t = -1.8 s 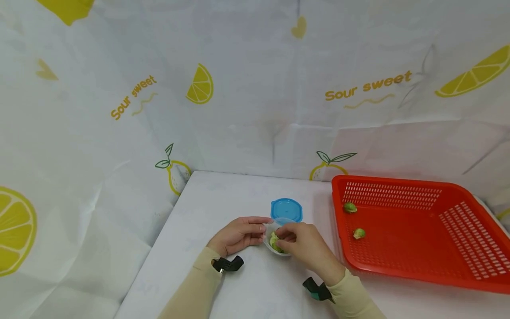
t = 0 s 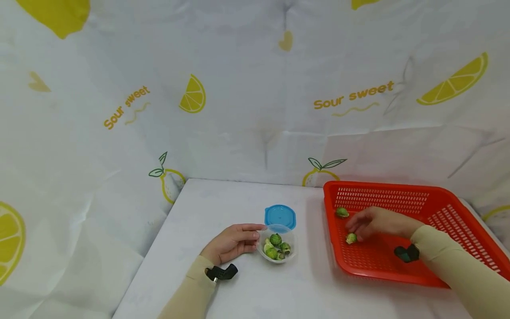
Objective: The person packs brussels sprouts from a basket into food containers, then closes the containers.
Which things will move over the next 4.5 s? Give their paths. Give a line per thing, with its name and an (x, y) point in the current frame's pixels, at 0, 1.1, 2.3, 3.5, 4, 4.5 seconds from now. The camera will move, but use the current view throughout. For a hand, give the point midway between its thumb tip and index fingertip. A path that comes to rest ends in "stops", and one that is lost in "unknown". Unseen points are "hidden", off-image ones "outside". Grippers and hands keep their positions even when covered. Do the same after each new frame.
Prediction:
small pale green brussels sprout: (351, 238) (352, 235) (329, 218) (270, 241) stops
right hand: (359, 234) (359, 235) (335, 220) (276, 242) stops

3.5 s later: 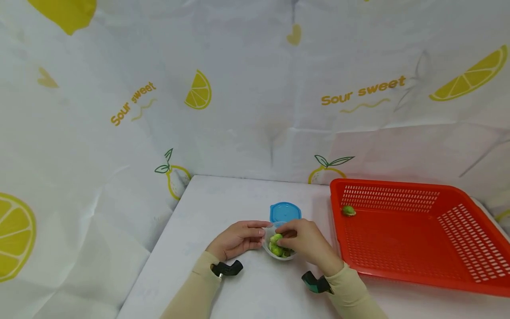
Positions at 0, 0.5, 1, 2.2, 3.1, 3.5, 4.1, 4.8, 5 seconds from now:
right hand: (282, 239) (281, 240) (281, 239) (358, 207) stops

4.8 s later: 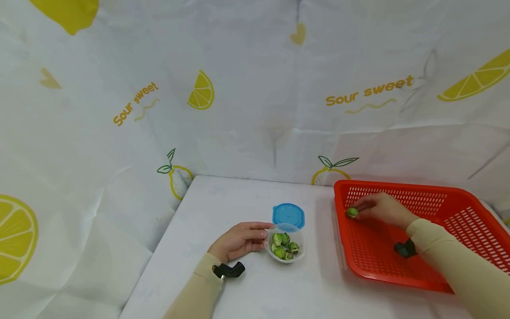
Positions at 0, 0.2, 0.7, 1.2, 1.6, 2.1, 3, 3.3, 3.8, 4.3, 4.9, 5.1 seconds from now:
green brussels sprout: (352, 213) (354, 210) (365, 203) (354, 207) (318, 215) (289, 232) (287, 240) stops
left hand: (276, 232) (276, 231) (276, 231) (276, 231) (276, 231) (275, 230) (276, 230) (276, 230) (272, 223) (275, 205) (278, 209) (278, 209)
right hand: (361, 214) (363, 212) (373, 205) (363, 208) (328, 218) (298, 233) (296, 242) (297, 233) (318, 213) (316, 211) stops

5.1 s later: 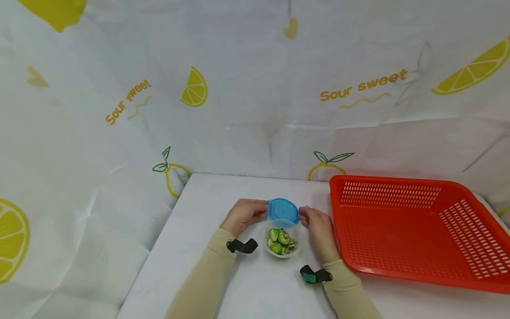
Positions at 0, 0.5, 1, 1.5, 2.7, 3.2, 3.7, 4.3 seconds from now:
blue plastic container lid: (283, 212) (283, 205) (279, 203) (278, 224) (280, 235) stops
left hand: (275, 206) (276, 200) (268, 200) (268, 220) (271, 229) stops
right hand: (310, 208) (309, 206) (307, 206) (303, 228) (306, 231) stops

